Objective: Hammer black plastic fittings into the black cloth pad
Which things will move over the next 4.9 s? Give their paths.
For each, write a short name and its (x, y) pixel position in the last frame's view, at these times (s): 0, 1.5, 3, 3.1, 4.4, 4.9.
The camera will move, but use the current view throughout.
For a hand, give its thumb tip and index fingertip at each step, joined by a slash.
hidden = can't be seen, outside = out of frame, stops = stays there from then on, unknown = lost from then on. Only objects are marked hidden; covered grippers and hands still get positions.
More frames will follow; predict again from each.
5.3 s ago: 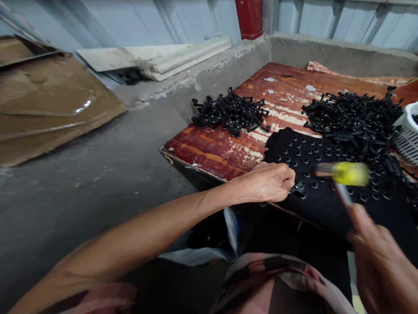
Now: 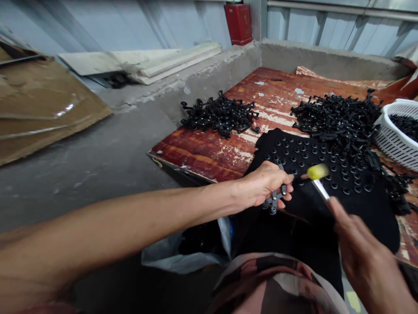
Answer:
mallet with yellow and black tips: (327, 197) (365, 223) (371, 211) (373, 212) hidden hidden
black plastic multi-arm fitting: (278, 190) (311, 196) (311, 199) (311, 200) (318, 201) hidden
left hand: (292, 178)/(291, 183) (313, 188)/(309, 195) (310, 188)/(301, 196) (310, 188)/(300, 196) (315, 194)/(305, 201) (247, 107)/(243, 101)
right hand: (344, 239)/(335, 205) (360, 227)/(353, 223) (372, 239)/(382, 206) (370, 238)/(375, 204) unknown

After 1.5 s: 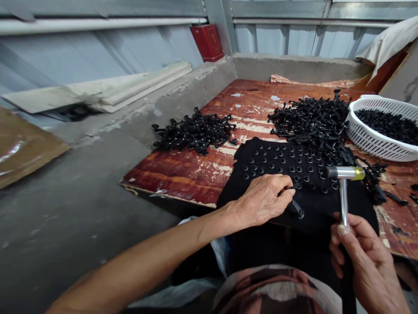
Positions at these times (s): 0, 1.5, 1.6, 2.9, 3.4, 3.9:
mallet with yellow and black tips: (344, 218) (343, 207) (346, 207) hidden hidden (379, 226)
left hand: (292, 191)/(289, 199) (290, 191)/(283, 201) (290, 191)/(282, 201) (295, 197)/(287, 206) (219, 120)/(214, 114) (215, 137)/(214, 140)
right hand: (339, 224)/(335, 220) (349, 235)/(349, 201) (349, 233)/(344, 200) unknown

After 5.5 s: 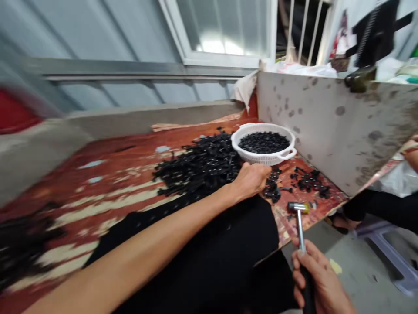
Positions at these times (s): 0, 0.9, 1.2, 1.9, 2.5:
mallet with yellow and black tips: (302, 244) (318, 242) (325, 242) (307, 270) (287, 280)
black plastic multi-arm fitting: hidden (277, 170) (279, 196) (268, 301) outside
left hand: (264, 176)/(265, 182) (274, 169)/(280, 171) (287, 181)/(287, 180) (251, 310)/(270, 267) outside

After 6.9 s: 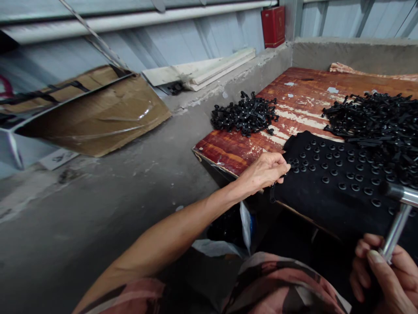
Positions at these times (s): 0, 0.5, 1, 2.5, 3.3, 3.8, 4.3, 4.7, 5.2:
mallet with yellow and black tips: hidden hidden hidden (319, 190) (379, 221) (378, 223) (347, 224) (346, 229) (356, 229)
black plastic multi-arm fitting: (280, 178) (280, 178) (278, 181) (277, 181) (299, 169) (297, 178) (324, 231) (315, 224) (313, 221)
left hand: (288, 167)/(284, 172) (288, 166)/(284, 171) (289, 168)/(285, 174) (288, 170)/(283, 175) (301, 170)/(299, 175) (309, 190)/(302, 178) (320, 234)/(304, 240) (307, 221)/(310, 207) (298, 205)/(298, 177)

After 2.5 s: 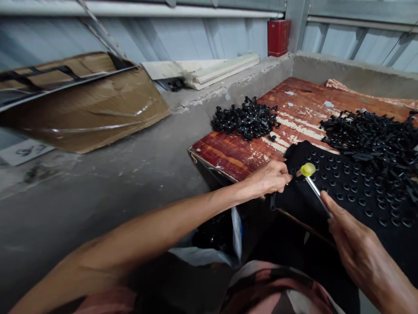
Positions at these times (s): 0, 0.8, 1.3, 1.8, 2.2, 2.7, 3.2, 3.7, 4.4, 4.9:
mallet with yellow and black tips: (321, 200) (374, 231) (373, 232) (348, 234) (348, 238) (357, 238) (348, 233) (341, 236) (341, 238) (338, 244)
black plastic multi-arm fitting: (280, 188) (301, 178) (300, 187) (328, 240) (319, 233) (317, 230) (321, 230) (314, 228) (311, 233) (309, 231)
left hand: (291, 179)/(286, 183) (302, 179)/(300, 183) (312, 199)/(303, 187) (325, 243)/(308, 248) (311, 230)/(313, 216) (304, 215)/(305, 187) (317, 228)/(310, 232) (303, 235)/(307, 226) (304, 242)/(304, 232) (294, 237)/(302, 231)
right hand: (335, 226)/(327, 193) (363, 237)/(371, 218) (366, 235)/(368, 219) (334, 233)/(329, 235) (331, 235)/(331, 234) (334, 230)/(338, 232) (327, 223)/(327, 226) (324, 228)/(321, 224) (324, 229)/(320, 228) (321, 230)/(317, 231)

